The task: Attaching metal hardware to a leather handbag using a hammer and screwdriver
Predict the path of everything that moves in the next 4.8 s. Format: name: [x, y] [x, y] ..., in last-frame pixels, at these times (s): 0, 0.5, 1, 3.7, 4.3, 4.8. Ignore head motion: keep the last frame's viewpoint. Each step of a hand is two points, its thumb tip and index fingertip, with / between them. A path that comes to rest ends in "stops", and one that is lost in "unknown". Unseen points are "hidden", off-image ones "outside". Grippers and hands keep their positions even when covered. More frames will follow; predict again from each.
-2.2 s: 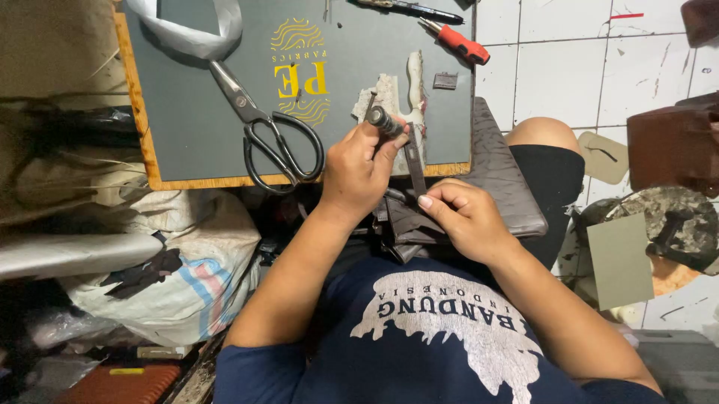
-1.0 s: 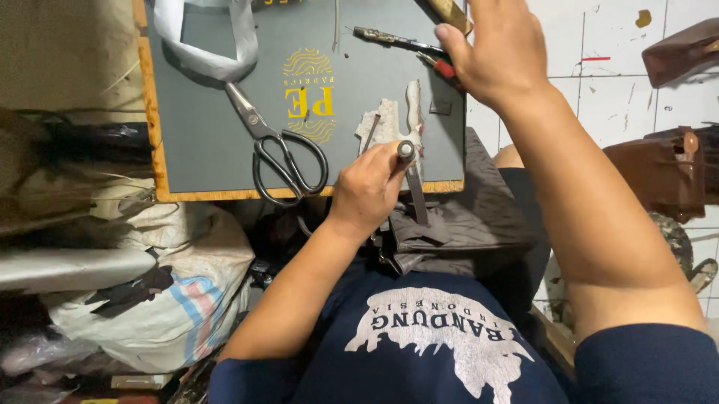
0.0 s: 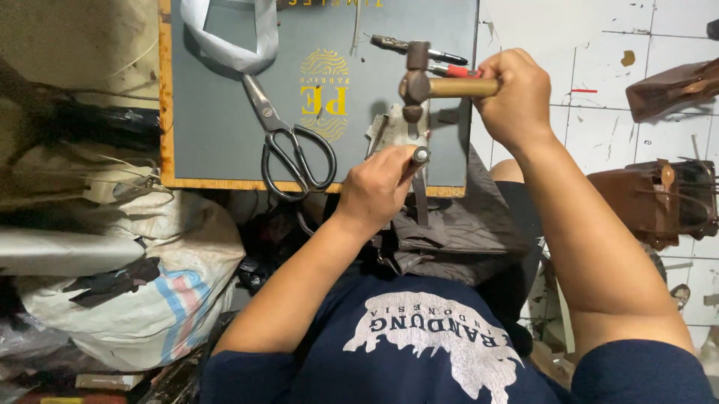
wooden-handled ball-peen hammer: [440, 86] [350, 23] outside hidden hidden [530, 72]
red-handled screwdriver: [458, 72] [375, 47] [386, 48] stops
right hand: [484, 87]/[487, 84] [378, 46]/[415, 34] outside unknown

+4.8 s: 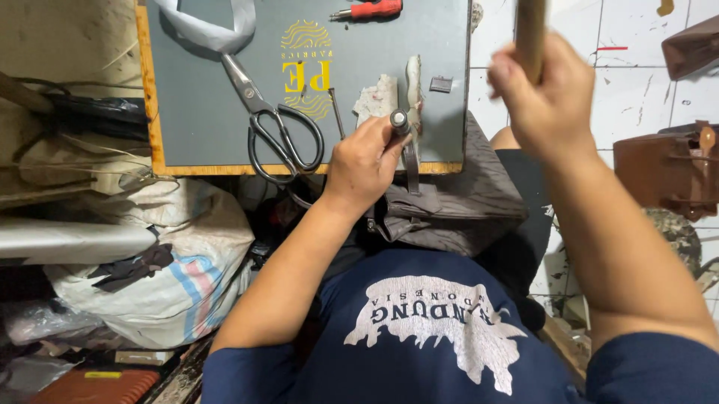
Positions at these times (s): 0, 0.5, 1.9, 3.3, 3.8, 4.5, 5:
wooden-handled ball-peen hammer: [530, 25] [524, 135] [468, 126] outside outside outside [496, 140]
cylindrical metal hole punch: [399, 123] [415, 130] [412, 133] stops
right hand: [495, 57]/[499, 64] [518, 189]/[543, 146] [494, 189]/[502, 137] outside outside outside [503, 194]/[517, 145]

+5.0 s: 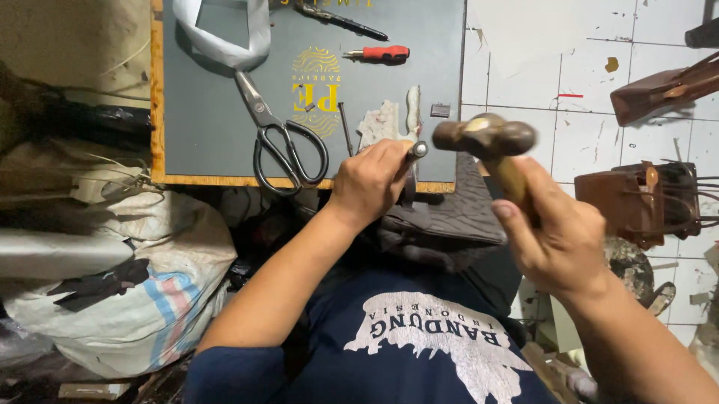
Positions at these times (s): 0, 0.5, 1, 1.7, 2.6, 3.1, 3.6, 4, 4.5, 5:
wooden-handled ball-peen hammer: [497, 157] [452, 166] [443, 156] [452, 149] [464, 71] stops
cylindrical metal hole punch: [417, 151] [408, 160] [400, 140] [383, 124] [383, 132] [384, 131] [380, 153] [383, 153] [385, 148] [389, 150]
gray textured leather handbag: [444, 219] [444, 219] [444, 219] [444, 219] [443, 211] [456, 209] [461, 205] [464, 202] stops
left hand: [408, 155]/[410, 147] [408, 157]/[410, 147] [404, 154]/[399, 147] [391, 142]/[390, 141] [391, 145]/[390, 142] [390, 145]/[389, 141] [393, 154]/[394, 145] [399, 161]/[401, 148] stops
right hand: [502, 205]/[515, 161] [507, 207]/[519, 208] [458, 195]/[462, 166] [466, 190]/[470, 162] [426, 194]/[428, 190] [409, 204]/[414, 198] [412, 199]/[414, 180] [410, 196]/[407, 177] stops

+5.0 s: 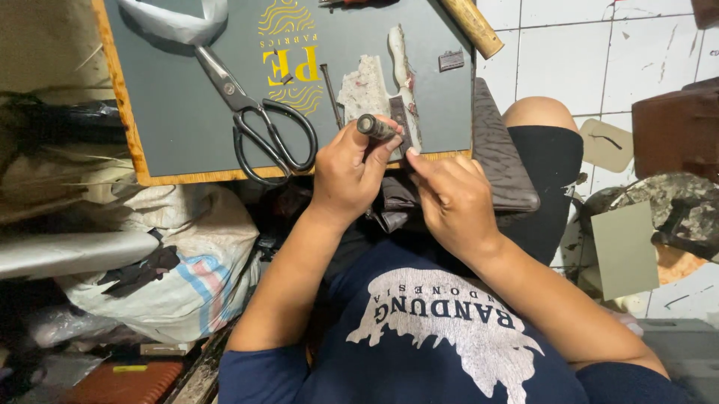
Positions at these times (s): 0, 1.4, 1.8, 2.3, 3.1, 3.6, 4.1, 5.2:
wooden-handled ball-peen hammer: [466, 19] [466, 19] [466, 19] outside [500, 128] [496, 129] [527, 110] [474, 122]
cylindrical metal hole punch: [376, 128] [384, 130] [395, 133] [399, 136] [414, 132] [415, 129] [415, 131] [411, 138]
gray textured leather handbag: [483, 171] [483, 167] [455, 203] stops
right hand: [415, 173]/[407, 156] [416, 171]/[407, 156] [476, 87]/[487, 66] outside [570, 229]/[591, 168] [523, 214]/[539, 168] [637, 219]/[662, 199] [516, 201]/[515, 154]

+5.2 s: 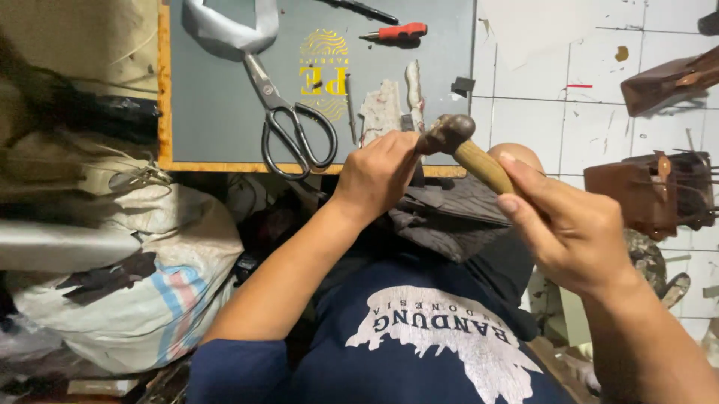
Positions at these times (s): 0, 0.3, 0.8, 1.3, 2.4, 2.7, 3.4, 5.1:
wooden-handled ball-peen hammer: [466, 151] [511, 38] outside stops
cylindrical metal hole punch: [420, 150] [416, 143] [397, 139] [379, 126] [378, 111] [378, 111] [378, 111] hidden
gray textured leather handbag: [452, 215] [452, 215] [452, 215] [480, 203] [483, 211] [474, 214] [464, 217] [282, 245]
left hand: [418, 148]/[417, 142] [418, 152]/[412, 141] [413, 146]/[406, 142] [396, 141]/[394, 145] [384, 195]/[376, 195] [412, 233]/[394, 226] [401, 240]/[395, 249] [197, 366]/[180, 314]
right hand: [506, 203]/[507, 163] [523, 94]/[535, 60] [446, 134]/[454, 144] [419, 173]/[428, 173] [466, 233]/[468, 227] [451, 253]/[454, 253] [531, 254]/[517, 216] [399, 136]/[381, 104]

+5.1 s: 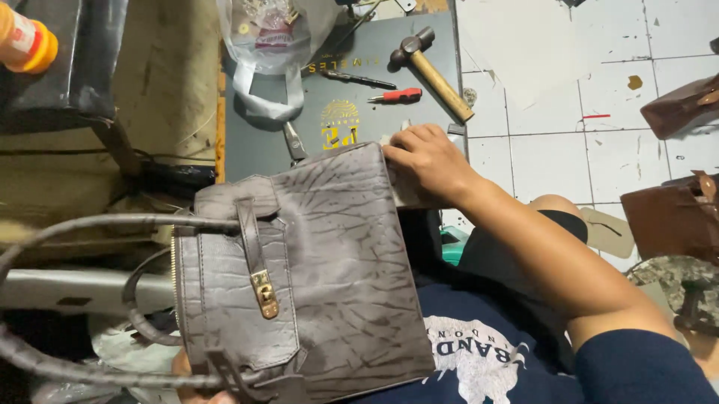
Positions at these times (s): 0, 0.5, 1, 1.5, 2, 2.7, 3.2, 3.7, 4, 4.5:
cylindrical metal hole punch: hidden [376, 81] [397, 77] stops
gray textured leather handbag: [309, 275] [320, 268] [336, 259] [357, 246] [429, 215] [423, 209] [414, 205] [414, 203] [423, 213] [417, 221]
long dark metal nail: [354, 145] [354, 145] [362, 125] [366, 109] stops
right hand: [403, 173]/[384, 149] [381, 96]/[378, 79] [378, 111]/[385, 115] [481, 157]/[426, 140] [551, 237]/[534, 206] [541, 233]/[528, 214] [527, 205]/[500, 194] [534, 185]/[507, 186] [551, 180]/[523, 181] [565, 185]/[540, 189]

